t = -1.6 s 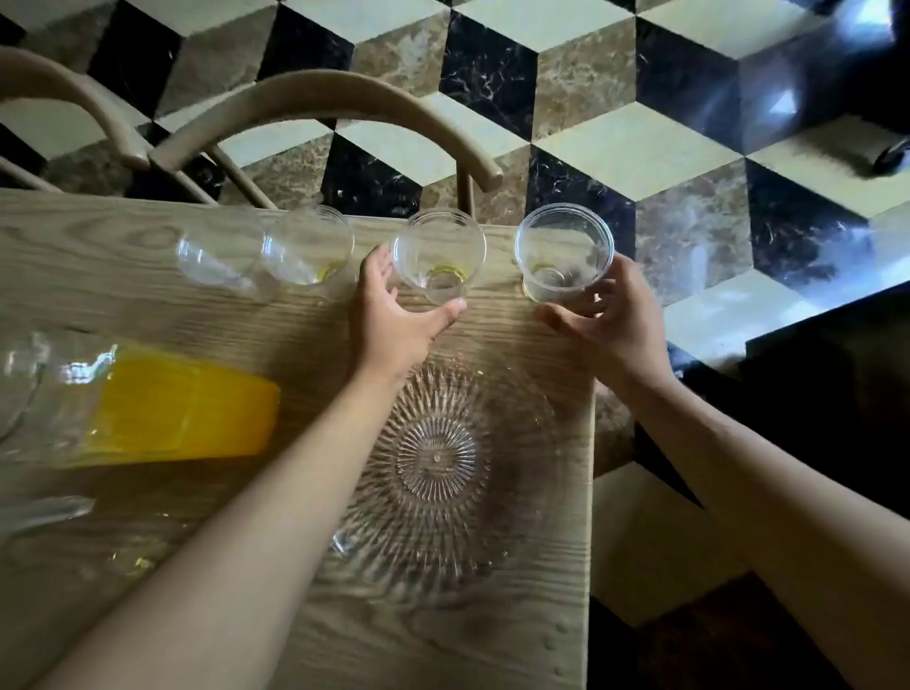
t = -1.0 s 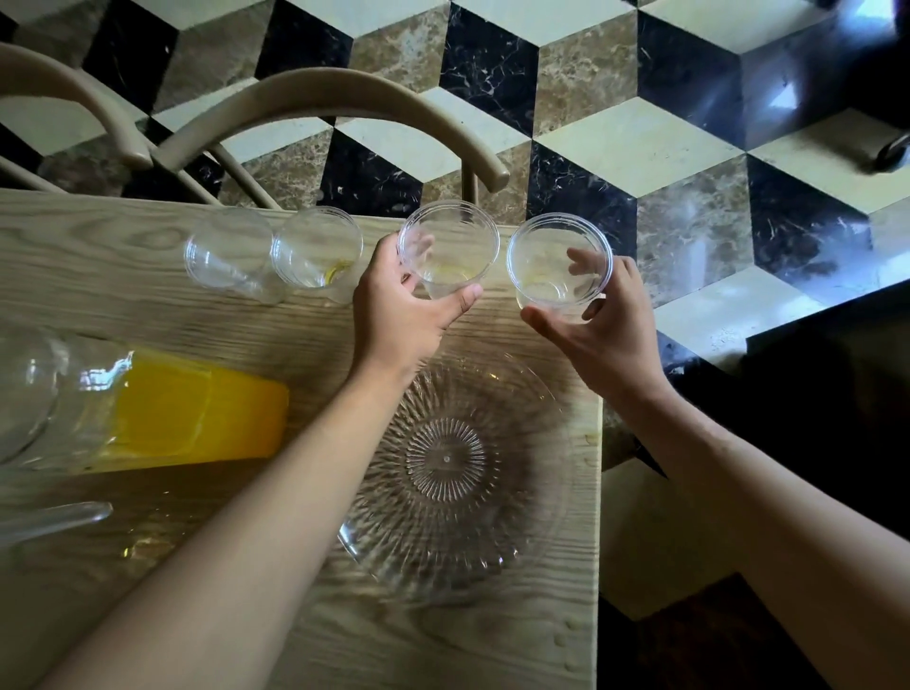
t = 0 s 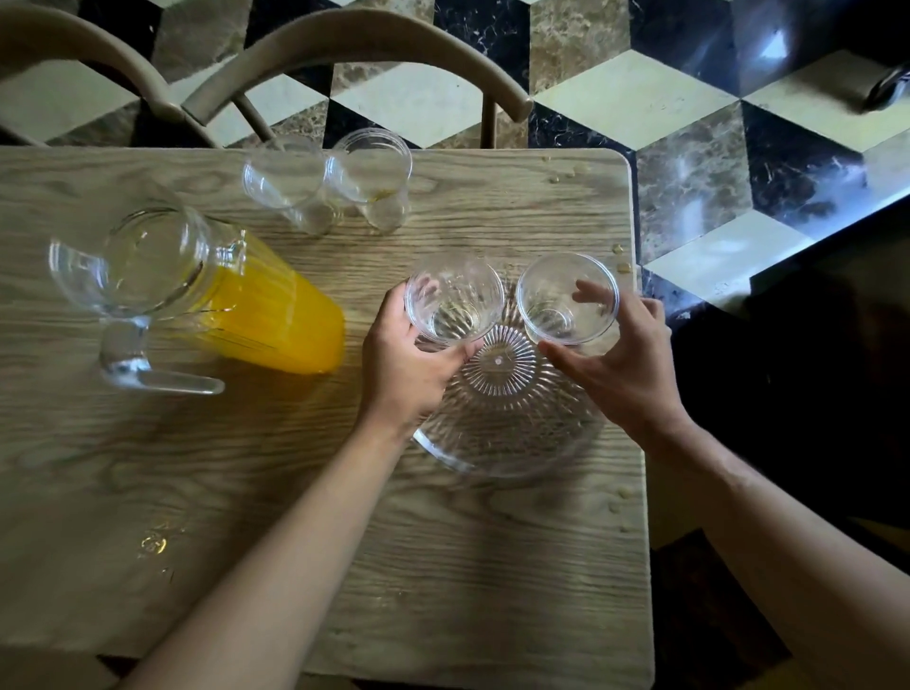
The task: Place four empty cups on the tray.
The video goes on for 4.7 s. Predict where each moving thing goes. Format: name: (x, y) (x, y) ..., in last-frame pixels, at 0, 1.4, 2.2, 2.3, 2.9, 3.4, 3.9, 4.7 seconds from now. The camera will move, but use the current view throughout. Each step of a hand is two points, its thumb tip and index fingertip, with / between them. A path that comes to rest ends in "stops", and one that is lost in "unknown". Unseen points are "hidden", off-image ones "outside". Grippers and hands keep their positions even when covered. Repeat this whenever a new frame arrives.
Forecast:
clear plastic cup: (566, 303) (542, 312) stops
clear plastic cup: (373, 175) (373, 175) (373, 175) (373, 175) (373, 175) (373, 175) (373, 175) (387, 150)
clear plastic cup: (290, 184) (290, 184) (290, 184) (290, 184) (290, 184) (290, 184) (290, 184) (253, 123)
left hand: (482, 348)/(431, 288) (479, 408)/(379, 311) (377, 594)/(175, 385) (328, 605)/(104, 383) outside (218, 242)/(182, 190) (305, 249)/(271, 184) (271, 178)/(244, 123)
right hand: (540, 349)/(574, 290) (545, 394)/(650, 278) (476, 533)/(579, 251) (451, 530)/(560, 231) (332, 239)/(422, 56) (427, 239)/(458, 150) (436, 249)/(432, 176) (391, 210)/(396, 137)

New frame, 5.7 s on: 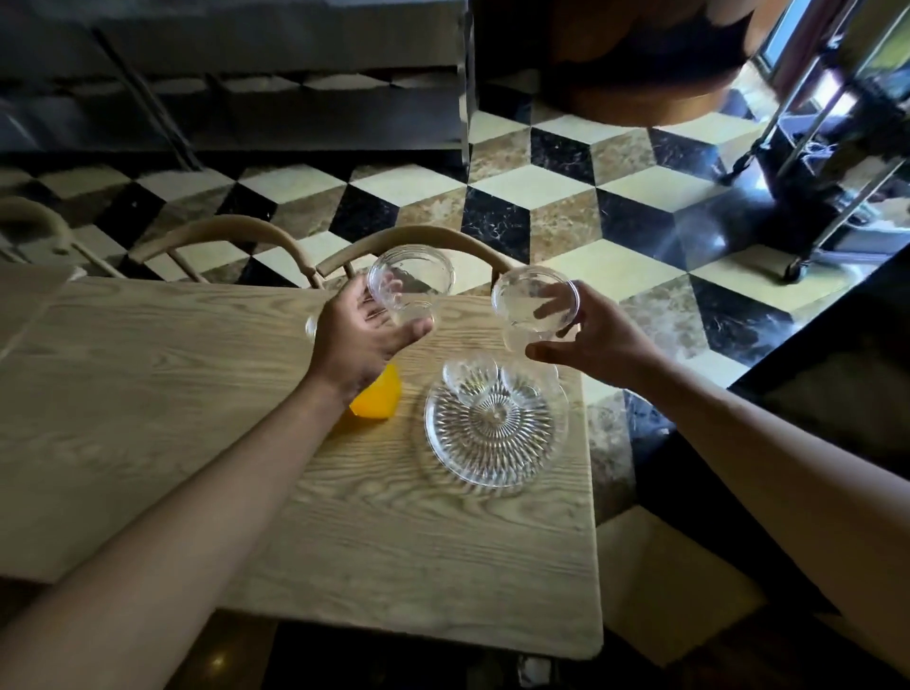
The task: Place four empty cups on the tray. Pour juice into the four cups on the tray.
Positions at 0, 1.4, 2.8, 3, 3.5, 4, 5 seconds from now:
clear plastic cup: (535, 307) (525, 431) stops
clear plastic cup: (411, 285) (459, 427) stops
glass pitcher of orange juice: (364, 378) (364, 378) (364, 378) (364, 378) (364, 378) (364, 378) (363, 345)
left hand: (433, 333)/(396, 288) (464, 468)/(446, 420) (469, 468)/(439, 418) (460, 467)/(427, 421) (418, 508)/(374, 460) (342, 473)/(301, 434) (353, 390)/(372, 346)
right hand: (526, 359)/(538, 303) (518, 469)/(537, 426) (522, 469)/(544, 425) (526, 471)/(550, 428) (530, 480)/(543, 458) (398, 432)/(410, 411) (334, 371)/(335, 377)

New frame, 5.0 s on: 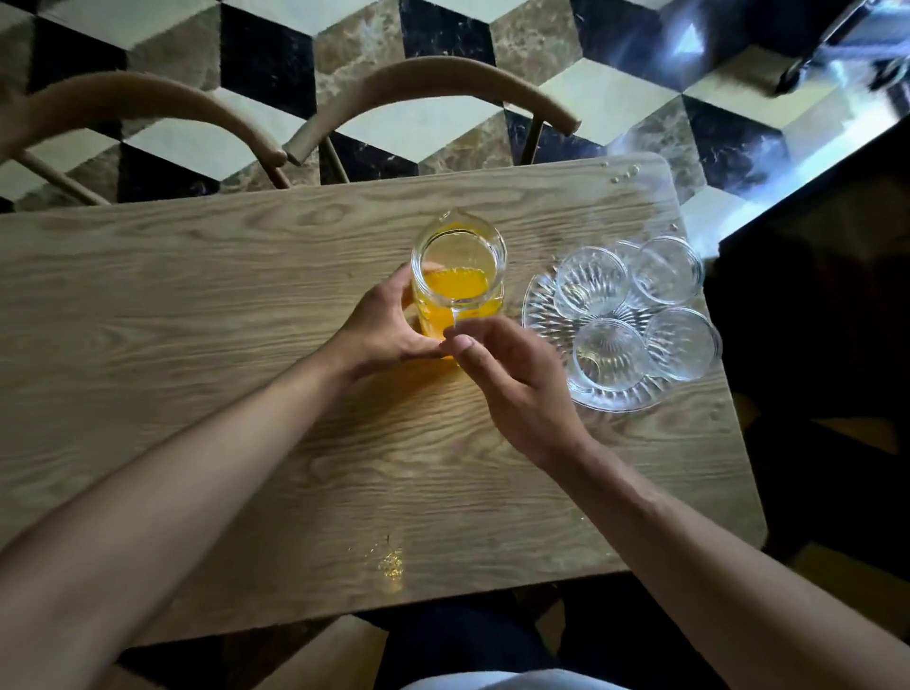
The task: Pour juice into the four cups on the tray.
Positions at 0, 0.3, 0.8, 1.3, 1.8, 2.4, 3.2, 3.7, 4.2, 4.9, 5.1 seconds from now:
glass pitcher of orange juice: (458, 280) (456, 283) (450, 317) (597, 466) (820, 535) (821, 399) (794, 360) (791, 354) (806, 355) (815, 348) (816, 347)
left hand: (466, 349)/(445, 274) (464, 345)/(439, 278) (483, 387)/(427, 337) (629, 507)/(546, 458) (855, 586)/(738, 500) (839, 452)/(765, 409) (835, 393)/(768, 377) (851, 382)/(795, 385) (909, 377)/(811, 385) (908, 361)/(821, 382) (901, 364)/(828, 385)
right hand: (460, 337)/(450, 342) (469, 329)/(450, 357) (510, 348)/(490, 382) (723, 510)/(747, 563) outside (902, 381)/outside (836, 320)/(876, 357) (803, 309)/(848, 344) (795, 312)/(854, 343) (785, 304)/(841, 331) (780, 303)/(837, 332)

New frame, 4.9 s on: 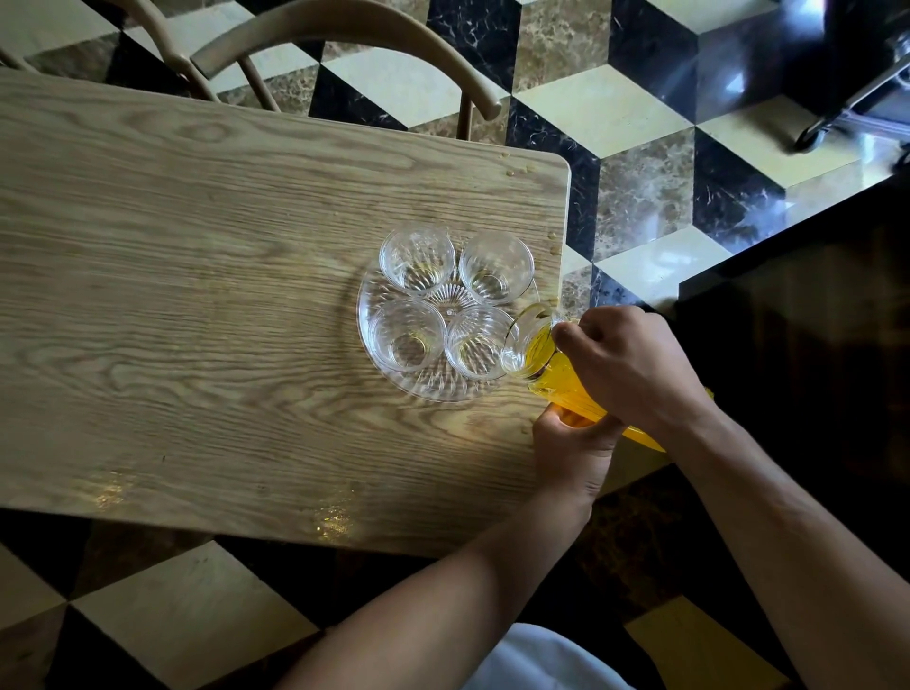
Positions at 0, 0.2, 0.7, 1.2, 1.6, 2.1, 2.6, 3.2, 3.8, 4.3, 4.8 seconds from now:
glass pitcher of orange juice: (586, 376) (587, 376) (594, 378) (599, 378) (598, 377) (602, 381) (604, 379) (605, 374) (605, 378) (595, 384) (578, 381)
left hand: (647, 407)/(605, 417) (648, 410)/(607, 421) (645, 417)/(617, 422) (652, 411)/(624, 424) (653, 405)/(627, 420) (661, 400)/(627, 426) (660, 399)/(620, 429) (659, 397)/(618, 426) (654, 394)/(608, 430) (640, 409)/(595, 444) (633, 413)/(572, 436)
right hand: (562, 322)/(598, 361) (557, 321)/(595, 361) (556, 322)/(598, 359) (560, 321)/(600, 356) (557, 319)/(596, 353) (557, 320)/(597, 356) (555, 315)/(594, 349) (548, 306)/(584, 344) (551, 304)/(590, 342) (544, 308)/(579, 347) (554, 306)/(581, 349)

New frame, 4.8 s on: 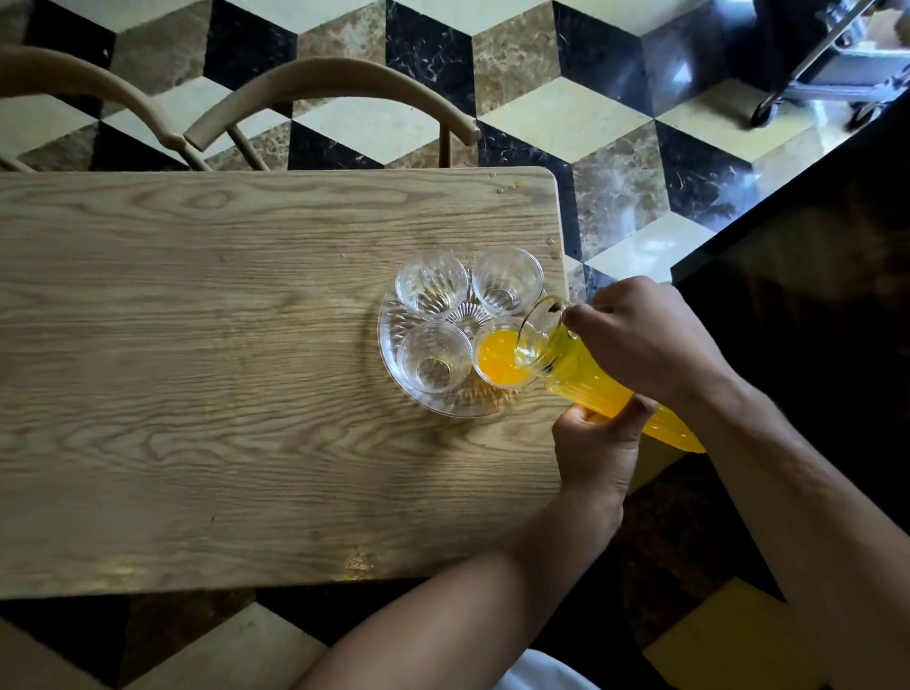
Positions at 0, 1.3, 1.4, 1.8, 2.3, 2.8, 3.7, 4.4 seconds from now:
glass pitcher of orange juice: (607, 374) (629, 285) (627, 282) (628, 277) (627, 276) (629, 272) (636, 269) (636, 267)
left hand: (665, 397)/(609, 430) (688, 277)/(625, 340) (688, 272)/(625, 340) (685, 260)/(637, 339) (679, 271)/(634, 330) (686, 252)/(644, 325) unknown
right hand: (573, 307)/(606, 343) (575, 226)/(618, 245) (572, 224)/(614, 243) (568, 218)/(606, 240) (566, 215)/(606, 233) (563, 215)/(605, 230) (569, 206)/(613, 220) (567, 203)/(611, 214)

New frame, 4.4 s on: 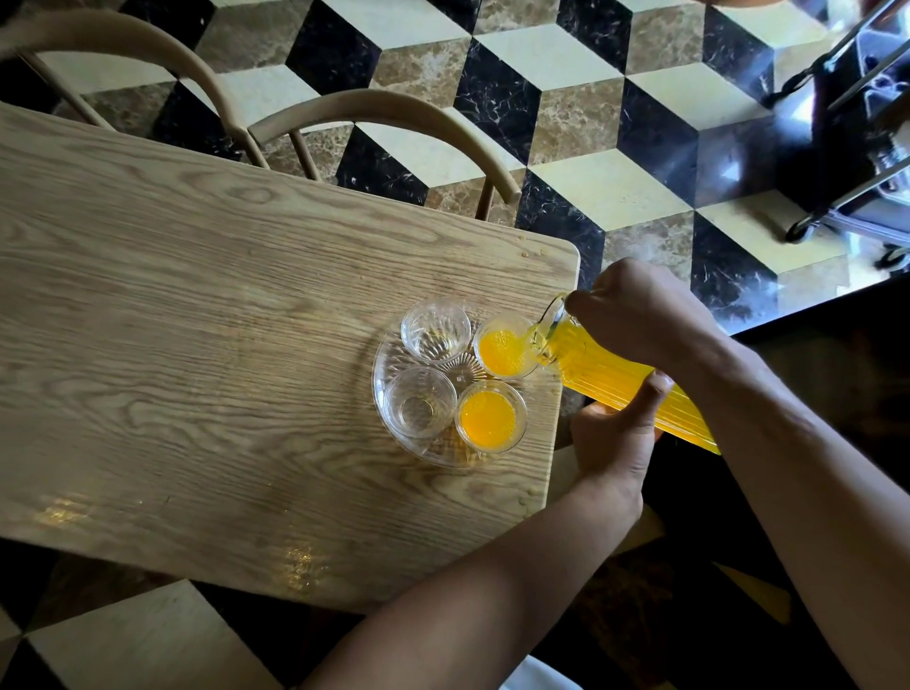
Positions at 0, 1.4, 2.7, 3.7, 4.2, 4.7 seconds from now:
glass pitcher of orange juice: (628, 373) (556, 354) (541, 344) (537, 337) (547, 340) (552, 338)
left hand: (676, 367)/(634, 421) (602, 350)/(547, 402) (580, 327)/(549, 393) unknown
right hand: (579, 296)/(616, 319) (509, 274)/(534, 303) (482, 269)/(512, 292) (473, 263)/(503, 284) (485, 263)/(514, 282) (487, 258)/(514, 273)

